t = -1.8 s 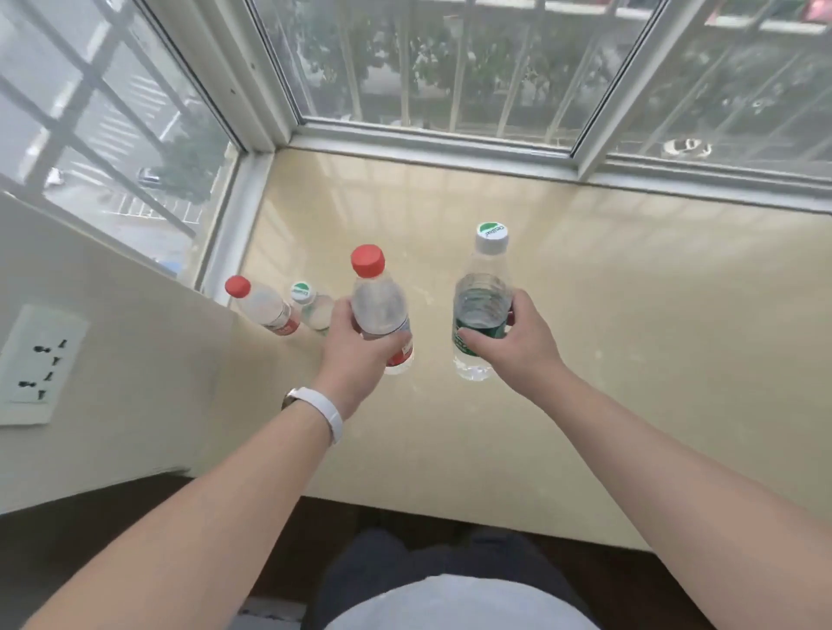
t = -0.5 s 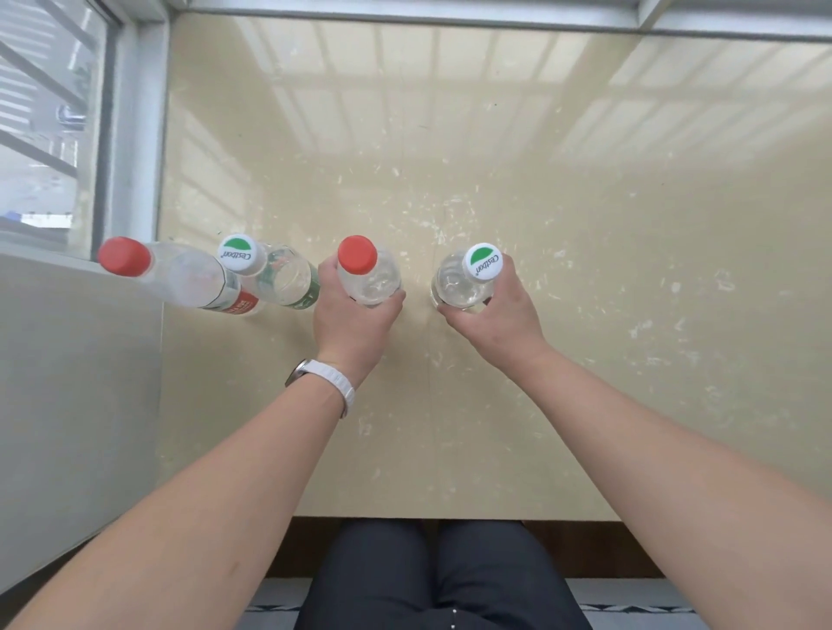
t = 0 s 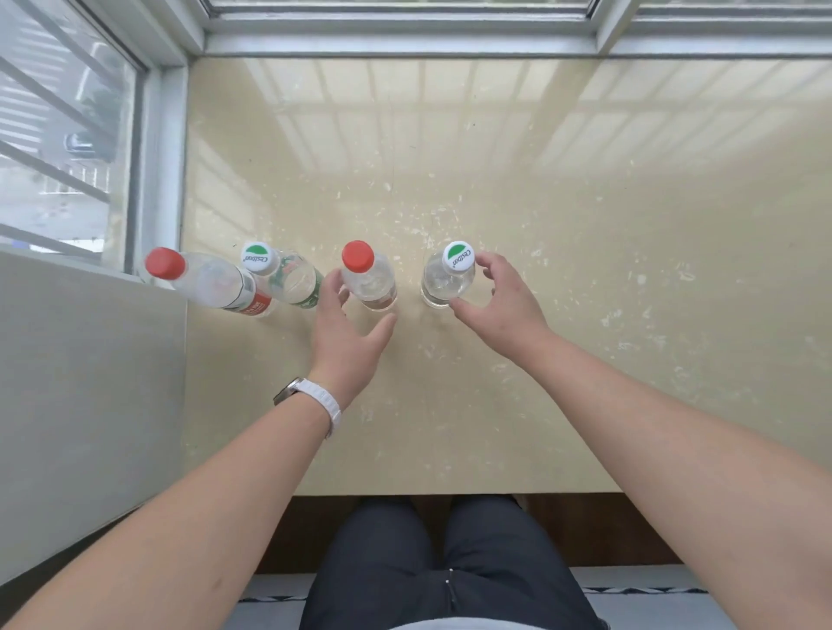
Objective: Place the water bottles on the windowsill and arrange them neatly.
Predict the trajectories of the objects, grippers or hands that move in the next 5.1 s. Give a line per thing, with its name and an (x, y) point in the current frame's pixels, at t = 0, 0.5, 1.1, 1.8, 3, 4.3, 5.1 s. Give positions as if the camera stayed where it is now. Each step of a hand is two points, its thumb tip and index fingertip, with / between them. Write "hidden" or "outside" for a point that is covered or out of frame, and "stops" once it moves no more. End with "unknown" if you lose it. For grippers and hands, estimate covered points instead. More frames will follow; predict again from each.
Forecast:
left hand: (393, 315)/(348, 270) (369, 319)/(354, 260) (354, 373)/(362, 283) outside unknown
right hand: (450, 299)/(471, 257) (490, 295)/(493, 243) (559, 421)/(581, 315) outside unknown

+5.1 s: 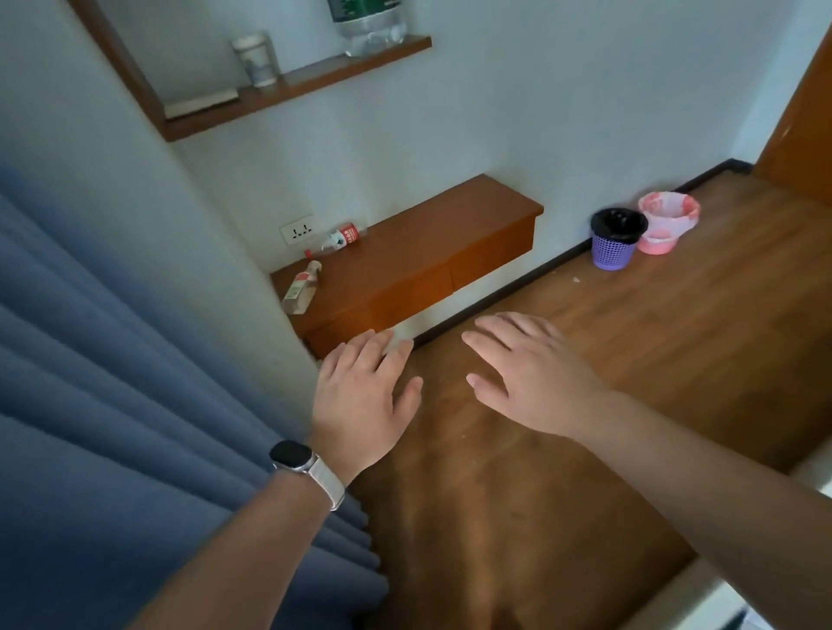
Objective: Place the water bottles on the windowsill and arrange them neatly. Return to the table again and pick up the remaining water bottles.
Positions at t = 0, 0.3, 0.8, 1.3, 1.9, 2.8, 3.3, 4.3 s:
left hand: (416, 376)/(400, 347) (404, 336)/(393, 311) (319, 276)/(316, 260) (310, 261)/(304, 249) (350, 207)/(338, 194) (323, 203)/(311, 206) (302, 230)/(292, 235) (316, 283)/(292, 284)
right hand: (472, 377)/(471, 346) (454, 337)/(453, 306) (352, 264)/(362, 247) (342, 242)/(346, 225) (384, 186)/(379, 180) (356, 185)/(350, 181) (335, 204)/(330, 200) (341, 244)/(331, 233)

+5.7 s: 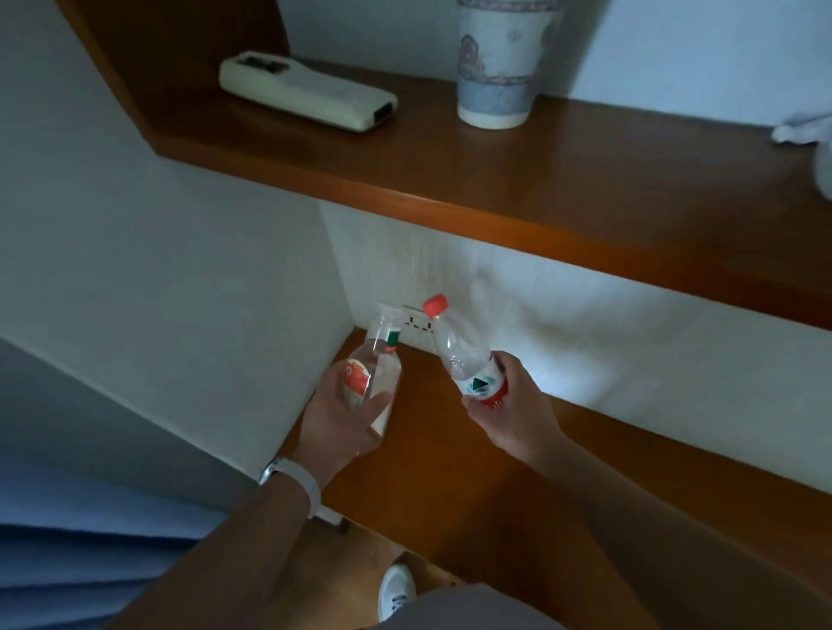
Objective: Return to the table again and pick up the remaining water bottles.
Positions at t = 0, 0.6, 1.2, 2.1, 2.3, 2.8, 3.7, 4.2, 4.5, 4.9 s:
white-capped bottle with orange label: (372, 377) (323, 467) outside hidden hidden hidden hidden hidden hidden hidden
red-capped water bottle: (469, 360) (429, 407) (288, 618) hidden hidden hidden hidden hidden hidden hidden
left hand: (390, 394)/(361, 362) (348, 479)/(304, 471) outside unknown
right hand: (458, 400)/(481, 356) (429, 455)/(439, 390) outside/(289, 588) unknown

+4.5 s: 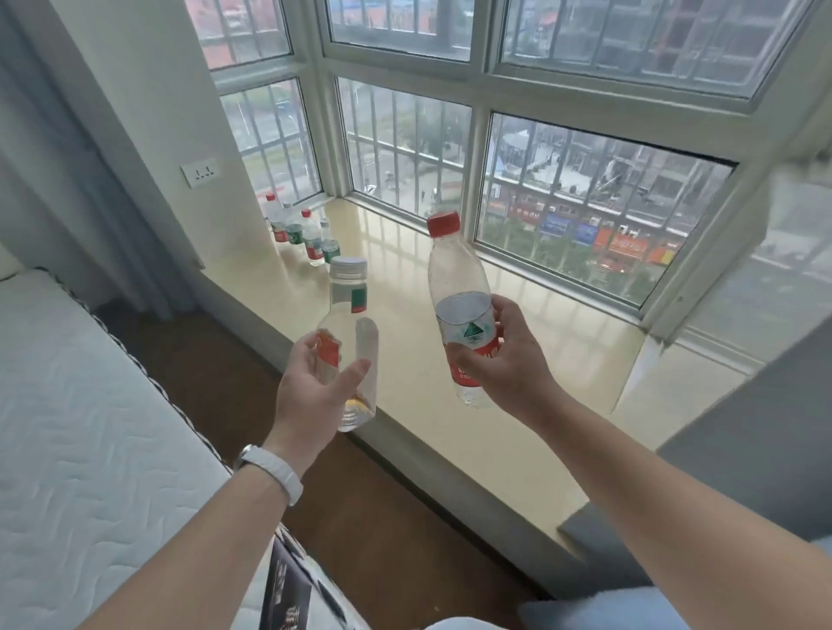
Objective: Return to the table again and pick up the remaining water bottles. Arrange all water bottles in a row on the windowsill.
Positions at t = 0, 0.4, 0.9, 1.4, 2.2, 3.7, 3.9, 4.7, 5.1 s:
white-capped bottle with orange label: (347, 344) (298, 300) (298, 228) (284, 193) (182, 169) (299, 155) (315, 171) (345, 237) (343, 242)
red-capped water bottle: (463, 310) (391, 266) (373, 200) (358, 175) (256, 168) (338, 174) (341, 187) (364, 248) (362, 255)
left hand: (365, 359)/(335, 332) (316, 322)/(287, 301) (308, 254)/(283, 242) (292, 220)/(270, 207) (205, 194)/(196, 192) (311, 191)/(308, 181) (323, 212)/(324, 200) (351, 270)/(352, 255) (348, 271)/(352, 259)
right hand: (451, 345)/(474, 301) (386, 302)/(402, 268) (370, 232)/(378, 209) (359, 207)/(362, 187) (267, 196)/(278, 181) (340, 207)/(354, 197) (342, 221)/(356, 212) (360, 270)/(377, 269) (357, 275)/(378, 277)

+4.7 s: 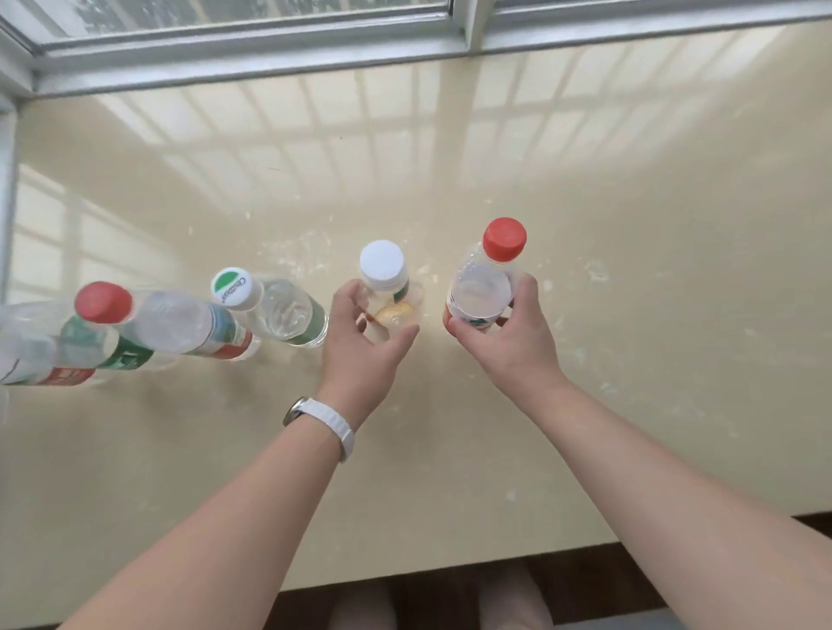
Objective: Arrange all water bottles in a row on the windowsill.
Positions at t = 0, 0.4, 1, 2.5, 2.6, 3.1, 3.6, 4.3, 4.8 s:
red-capped water bottle: (179, 323) (179, 323) (179, 323) (179, 323) (179, 323) (179, 323) (179, 323) (196, 331) (197, 332)
white-capped bottle with orange label: (390, 294) (386, 312) (395, 311) (364, 279) stops
red-capped water bottle: (484, 281) (470, 294) (467, 302) (440, 285) stops
left hand: (412, 329)/(378, 291) (407, 338)/(372, 294) (411, 344)/(369, 290) (398, 353)/(338, 333) (371, 373)/(321, 346) (155, 388)/(133, 324) (106, 336)/(108, 307) (96, 323)/(112, 298) (95, 321)/(124, 308)
right hand: (450, 315)/(490, 279) (438, 327)/(482, 287) (454, 339)/(480, 282) (451, 337)/(482, 288) (474, 336)/(501, 297) (321, 334)/(331, 269) (215, 312)/(223, 265) (224, 303)/(234, 274) (224, 297)/(219, 268)

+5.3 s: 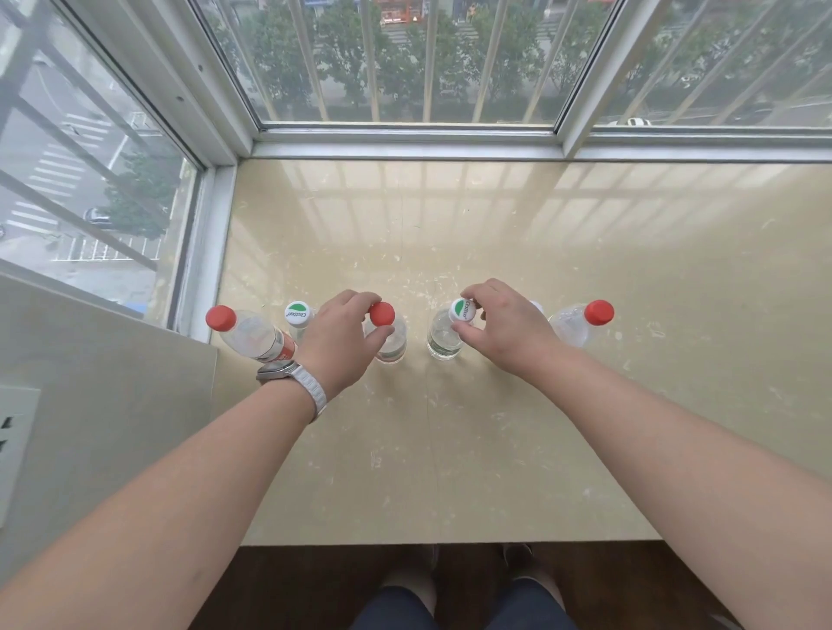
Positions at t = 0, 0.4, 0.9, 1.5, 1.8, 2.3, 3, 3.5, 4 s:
red-capped water bottle: (389, 335) (387, 333) (387, 333) (389, 333) (388, 333) (386, 334) (368, 347) (354, 356) (354, 356)
green-label water bottle: (447, 330) (446, 333) (451, 332) (447, 332) (448, 331) (449, 330) (438, 314) stops
red-capped water bottle: (252, 334) (252, 334) (252, 334) (252, 334) (252, 334) (252, 334) (252, 334) (263, 338) (284, 337)
green-label water bottle: (300, 321) (300, 321) (300, 321) (300, 321) (300, 321) (300, 321) (300, 321) (311, 327) (333, 332)
left hand: (385, 326)/(379, 306) (378, 325)/(378, 301) (381, 325)/(381, 299) (380, 327)/(382, 303) (380, 327)/(381, 305) (379, 325)/(376, 297) (230, 340)/(226, 315) (233, 331)/(231, 305) (259, 330)/(260, 304)
right hand: (456, 319)/(461, 298) (459, 326)/(450, 303) (462, 329)/(448, 296) (456, 323)/(448, 301) (459, 324)/(452, 301) (455, 324)/(449, 289) (314, 331)/(305, 294) (296, 318)/(289, 297) (316, 323)/(310, 302)

